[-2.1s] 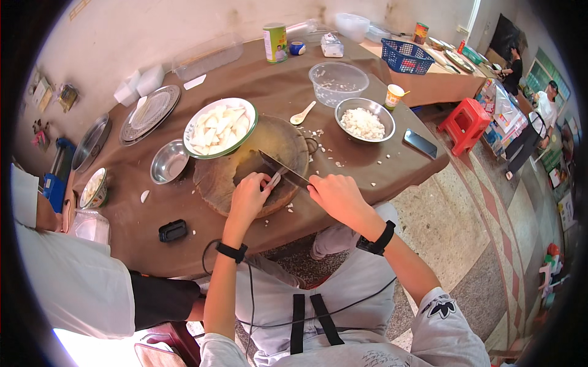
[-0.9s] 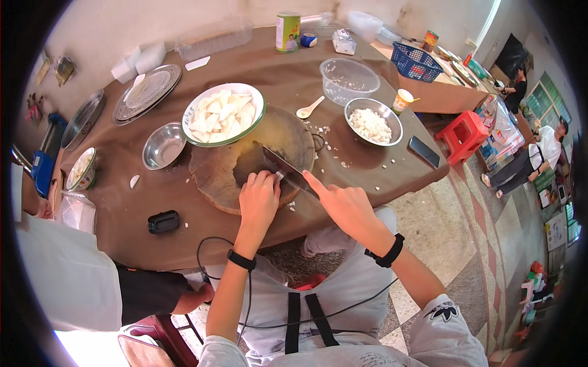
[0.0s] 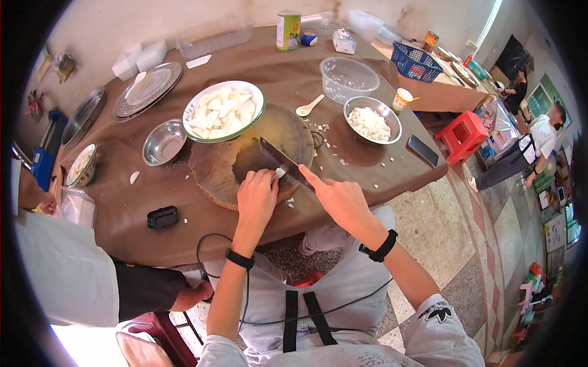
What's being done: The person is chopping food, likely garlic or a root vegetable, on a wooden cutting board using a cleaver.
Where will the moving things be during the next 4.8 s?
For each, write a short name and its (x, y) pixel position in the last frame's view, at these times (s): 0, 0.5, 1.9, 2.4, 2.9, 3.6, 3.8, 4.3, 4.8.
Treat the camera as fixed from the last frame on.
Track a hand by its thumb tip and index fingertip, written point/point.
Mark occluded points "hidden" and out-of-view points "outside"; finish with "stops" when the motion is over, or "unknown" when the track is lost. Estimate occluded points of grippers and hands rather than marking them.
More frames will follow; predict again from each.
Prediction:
steel cleaver with black handle: (288, 165) (290, 166) (284, 157) (279, 160) (270, 157) (311, 153) (316, 166) (292, 177) (285, 179)
left hand: (274, 182)/(273, 175) (277, 178)/(278, 173) (273, 183)/(274, 176) (277, 177)/(276, 173) (279, 179)/(279, 172) (277, 174)/(278, 164) (276, 159)/(276, 149) (260, 141)/(269, 139) (249, 139)/(261, 137)
right hand: (324, 194)/(305, 165) (326, 192)/(306, 164) (321, 182)/(300, 153) (321, 182)/(298, 158) (305, 177)/(283, 153) (334, 167)/(326, 145) (338, 176)/(331, 159) (306, 191)/(304, 174) (299, 194)/(298, 178)

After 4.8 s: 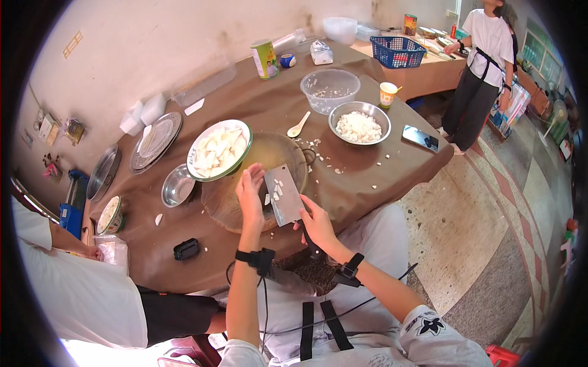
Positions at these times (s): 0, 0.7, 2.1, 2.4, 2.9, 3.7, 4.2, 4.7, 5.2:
steel cleaver with black handle: (286, 199) (286, 199) (286, 198) (286, 198) (286, 199) (375, 149) (389, 147) (340, 208) (355, 210)
white vegetable strips and bits: (277, 190) (278, 190) (278, 190) (277, 192) (280, 196) (367, 119) hidden hidden hidden
left hand: (245, 170)/(258, 166) (266, 203)/(259, 190) (268, 189)/(271, 186) (270, 187)/(273, 183) (276, 187)/(278, 181) (368, 124)/(365, 107) (350, 106)/(349, 92) (228, 152)/(221, 144) (228, 150)/(230, 146)
right hand: (300, 210)/(299, 196) (301, 210)/(299, 196) (301, 207)/(299, 193) (302, 207)/(300, 194) (301, 206)/(298, 193) (390, 153)/(385, 144) (403, 160)/(399, 149) (364, 224)/(359, 205) (376, 227)/(373, 208)

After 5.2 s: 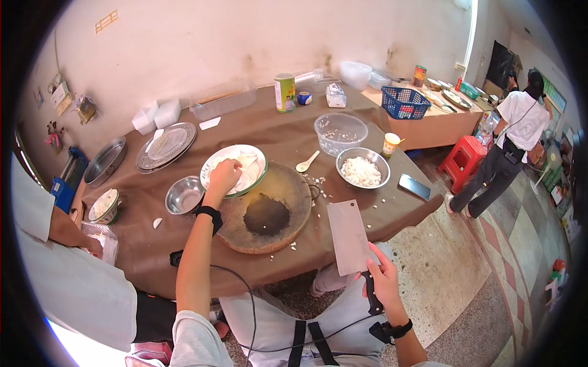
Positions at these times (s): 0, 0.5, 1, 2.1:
steel cleaver with black handle: (351, 243) (344, 247) (312, 214) (286, 216)
white vegetable slice: (238, 168) (233, 177) (276, 219) (273, 220)
left hand: (237, 172)/(239, 169) (233, 182)/(240, 175) (272, 224)/(273, 219) (276, 236)/(273, 226)
right hand: (368, 259)/(366, 244) (362, 263)/(360, 247) (330, 228)/(329, 214) (307, 226)/(316, 225)

